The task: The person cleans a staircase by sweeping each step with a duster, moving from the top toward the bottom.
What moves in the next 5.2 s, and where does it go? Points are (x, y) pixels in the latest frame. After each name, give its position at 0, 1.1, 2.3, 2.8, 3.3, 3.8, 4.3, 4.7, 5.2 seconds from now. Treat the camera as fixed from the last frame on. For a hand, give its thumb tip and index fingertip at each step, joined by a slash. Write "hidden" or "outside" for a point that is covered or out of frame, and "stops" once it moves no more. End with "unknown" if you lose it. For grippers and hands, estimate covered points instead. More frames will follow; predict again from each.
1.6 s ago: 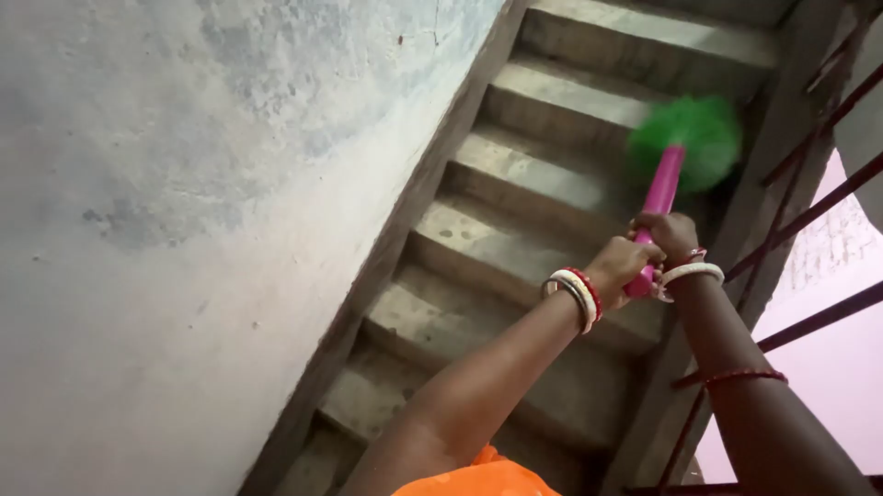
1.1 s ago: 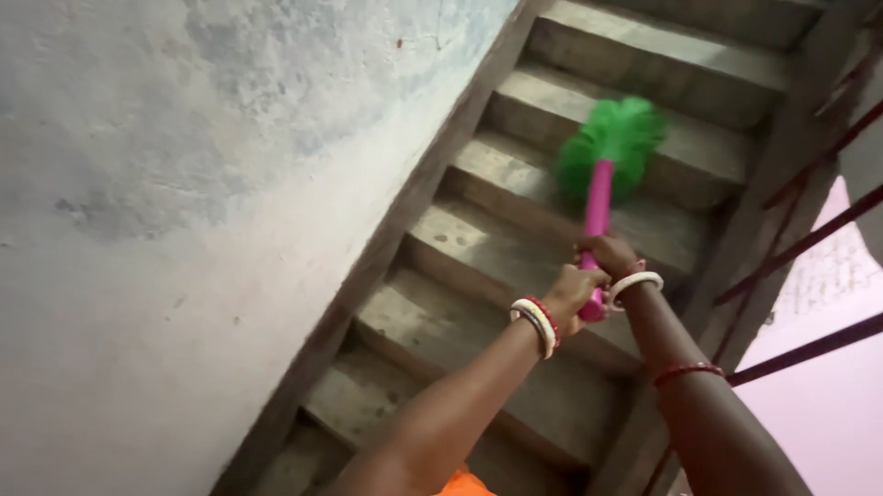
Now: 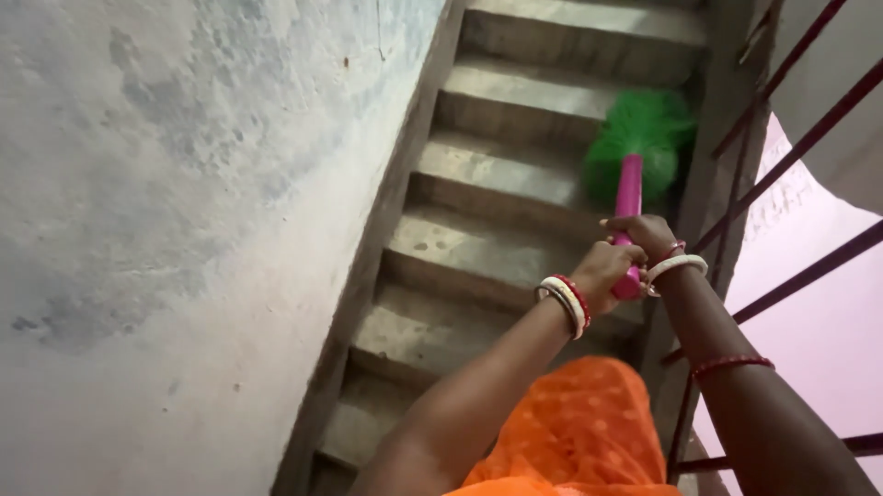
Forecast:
green-bristled broom with pink handle: (631, 171) (531, 139) (502, 173) (543, 142) (584, 193) (479, 167) (541, 137) (591, 191) (524, 164)
left hand: (645, 255)/(646, 257) (565, 268)/(564, 268) (538, 286)/(530, 263) (555, 280)/(550, 278) (583, 300)/(584, 297) (521, 294)/(517, 280) (545, 288)/(537, 279) (587, 289)/(591, 289) (543, 269)/(544, 260)
right hand: (606, 221)/(612, 228) (533, 220)/(535, 216) (515, 244)/(511, 253) (538, 230)/(534, 232) (558, 262)/(555, 268) (492, 254)/(493, 255) (525, 237)/(528, 234) (563, 255)/(564, 263) (514, 239)/(518, 246)

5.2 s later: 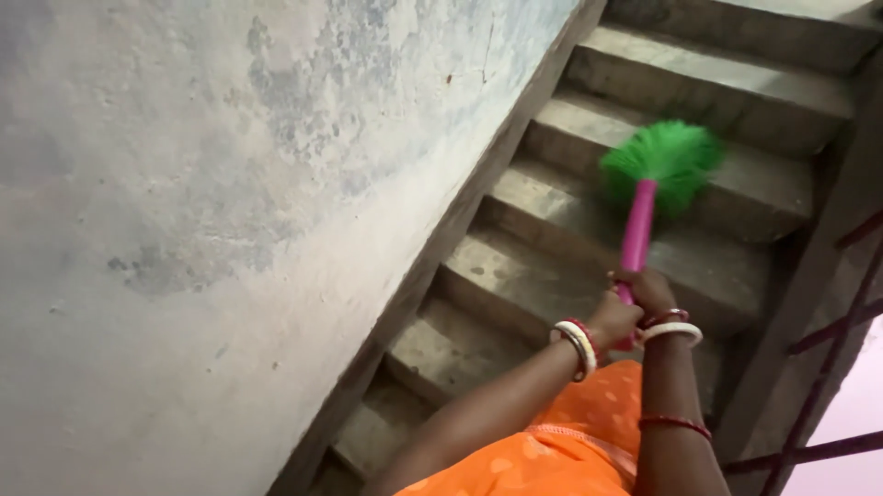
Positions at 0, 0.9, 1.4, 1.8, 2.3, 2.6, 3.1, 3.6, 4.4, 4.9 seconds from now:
green-bristled broom with pink handle: (644, 197) (708, 155) (707, 206) (618, 181) (653, 153) (739, 172) (716, 210) (623, 183) (770, 187) (682, 201)
left hand: (641, 309)/(644, 301) (680, 302)/(675, 297) (687, 324)/(690, 317) (622, 302)/(623, 292) (654, 302)/(644, 294) (694, 319)/(691, 318) (689, 321)/(689, 319) (645, 315)/(641, 302) (698, 324)/(700, 309) (666, 324)/(669, 311)
right hand: (614, 272)/(617, 280) (661, 252)/(665, 248) (664, 282)/(668, 289) (595, 263)/(599, 262) (627, 251)/(631, 246) (679, 262)/(684, 263) (669, 295)/(664, 284) (614, 273)/(612, 268) (689, 269)/(696, 268) (647, 290)/(641, 283)

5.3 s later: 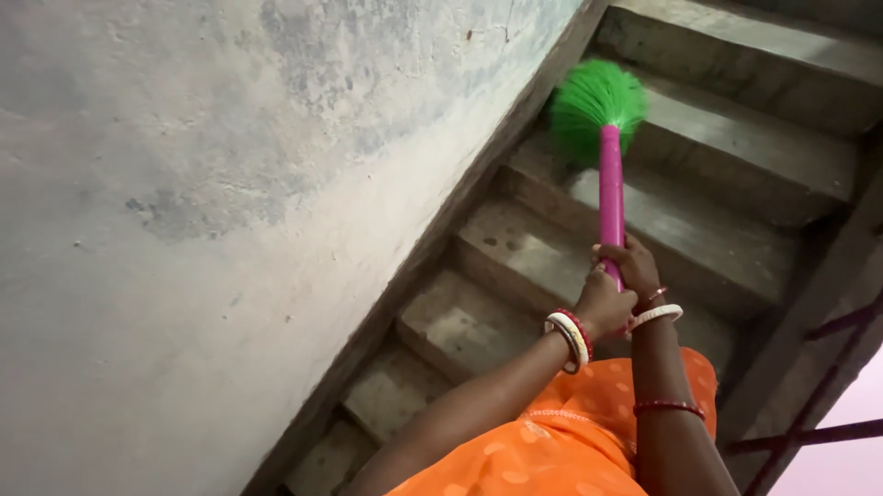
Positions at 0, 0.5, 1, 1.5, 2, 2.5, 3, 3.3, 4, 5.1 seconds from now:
green-bristled broom with pink handle: (610, 150) (713, 130) (727, 215) (621, 175) (651, 142) (777, 226) (675, 194) (621, 170) (760, 169) (608, 158)
left hand: (628, 292)/(616, 266) (662, 292)/(656, 278) (670, 335)/(677, 331) (616, 307)/(614, 297) (631, 296)/(627, 291) (722, 337)/(723, 339) (658, 319)/(661, 314) (629, 301)/(632, 296) (693, 325)/(696, 317) (627, 301)/(616, 277)
right hand: (601, 249)/(601, 239) (650, 235)/(661, 228) (657, 289)/(664, 291) (591, 266)/(595, 259) (613, 243)/(621, 232) (708, 298)/(707, 287) (641, 275)/(646, 280) (605, 259)/(605, 258) (681, 266)/(695, 255) (597, 255)/(599, 248)

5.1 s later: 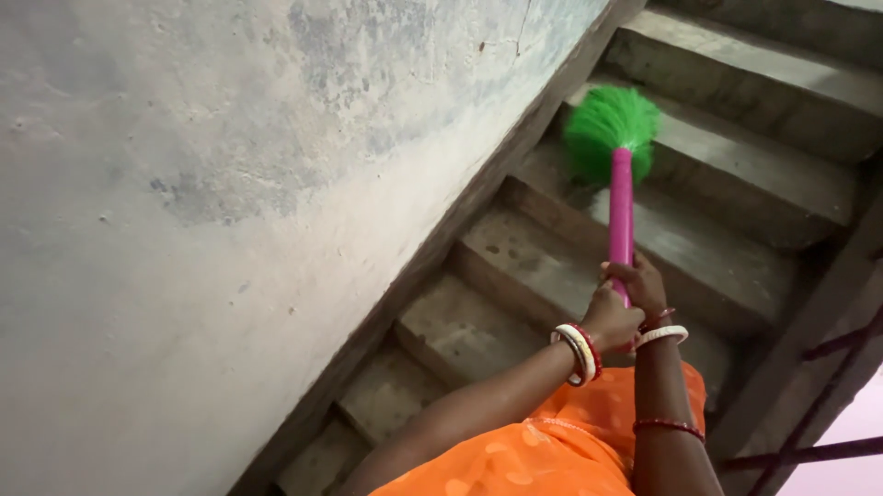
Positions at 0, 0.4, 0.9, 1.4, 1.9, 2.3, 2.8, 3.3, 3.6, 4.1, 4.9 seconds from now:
green-bristled broom with pink handle: (621, 171) (707, 152) (740, 239) (639, 189) (638, 145) (754, 187) (721, 211) (628, 174) (655, 151) (799, 186) (638, 181)
left hand: (636, 312)/(626, 287) (668, 315)/(658, 302) (702, 358)/(707, 345) (634, 314)/(635, 301) (633, 294)/(628, 269) (687, 325)/(684, 315) (690, 333)/(693, 316) (644, 301)/(640, 297) (659, 304)/(657, 311) (734, 331)/(734, 319) (640, 315)/(635, 293)
right hand: (607, 266)/(609, 258) (653, 256)/(665, 243) (683, 318)/(682, 310) (609, 273)/(612, 269) (610, 248)/(616, 239) (677, 272)/(688, 264) (668, 286)/(673, 285) (613, 260)/(616, 254) (628, 253)/(633, 240) (721, 273)/(729, 269) (616, 273)/(620, 261)

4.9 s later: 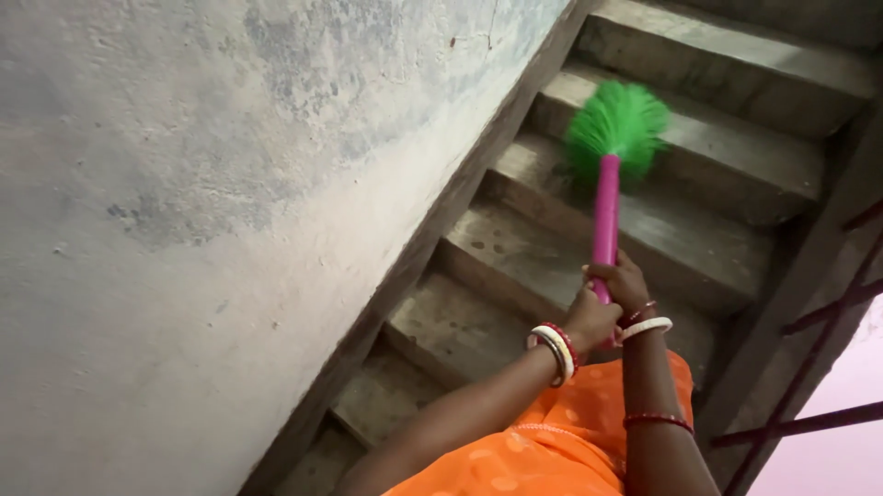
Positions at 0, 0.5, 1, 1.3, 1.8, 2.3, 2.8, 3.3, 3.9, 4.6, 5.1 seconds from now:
green-bristled broom with pink handle: (608, 175) (618, 136) (755, 188) (706, 206) (588, 164) (630, 133) (749, 212) (643, 184) (611, 140) (732, 230) (630, 186)
left hand: (616, 308)/(610, 286) (622, 290)/(615, 273) (694, 320)/(697, 311) (676, 328)/(678, 322) (601, 292)/(601, 278) (624, 288)/(624, 291) (708, 329)/(708, 331) (641, 313)/(641, 314) (616, 288)/(609, 276) (688, 338)/(688, 341) (622, 311)/(622, 296)
right hand: (591, 267)/(595, 254) (596, 242)/(601, 228) (683, 268)/(696, 259) (656, 290)/(652, 282) (575, 254)/(579, 242) (603, 240)/(615, 215) (691, 280)/(697, 280) (615, 274)/(623, 257) (588, 245)/(594, 232) (668, 301)/(672, 297) (602, 273)/(609, 259)

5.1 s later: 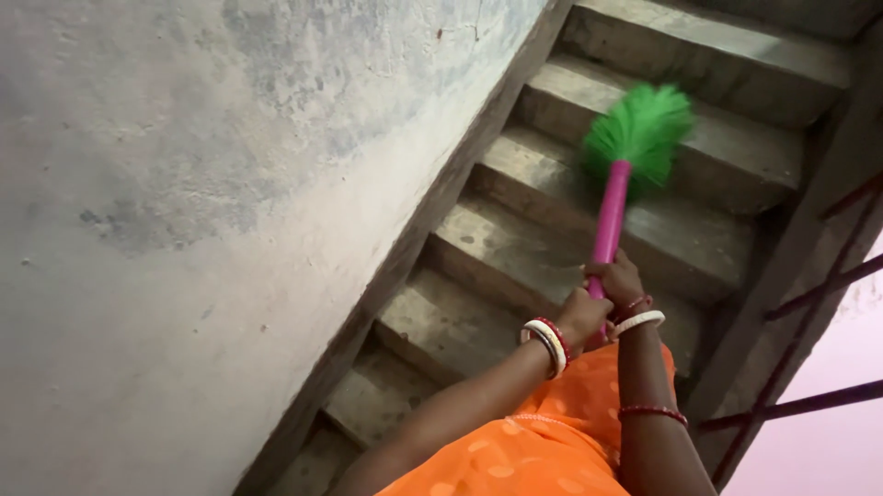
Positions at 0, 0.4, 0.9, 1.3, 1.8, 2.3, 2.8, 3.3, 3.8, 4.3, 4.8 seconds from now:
green-bristled broom with pink handle: (617, 180) (593, 149) (720, 140) (715, 219) (609, 171) (604, 128) (736, 162) (674, 195) (590, 155) (664, 128) (723, 211)
left hand: (611, 305)/(610, 290) (604, 283)/(596, 260) (672, 295)/(669, 281) (688, 324)/(687, 325) (613, 297)/(610, 283) (613, 276)/(607, 268) (679, 303)/(678, 298) (642, 310)/(645, 312) (605, 283)/(601, 270) (637, 278)/(633, 275) (683, 312)/(682, 313)
right hand: (590, 267)/(597, 254) (575, 242)/(584, 223) (653, 241)/(669, 222) (664, 290)/(667, 284) (585, 260)/(589, 244) (582, 229)/(590, 214) (666, 253)/(680, 236) (623, 270)/(634, 261) (574, 244)/(580, 231) (614, 232)/(628, 211) (665, 272)/(669, 269)

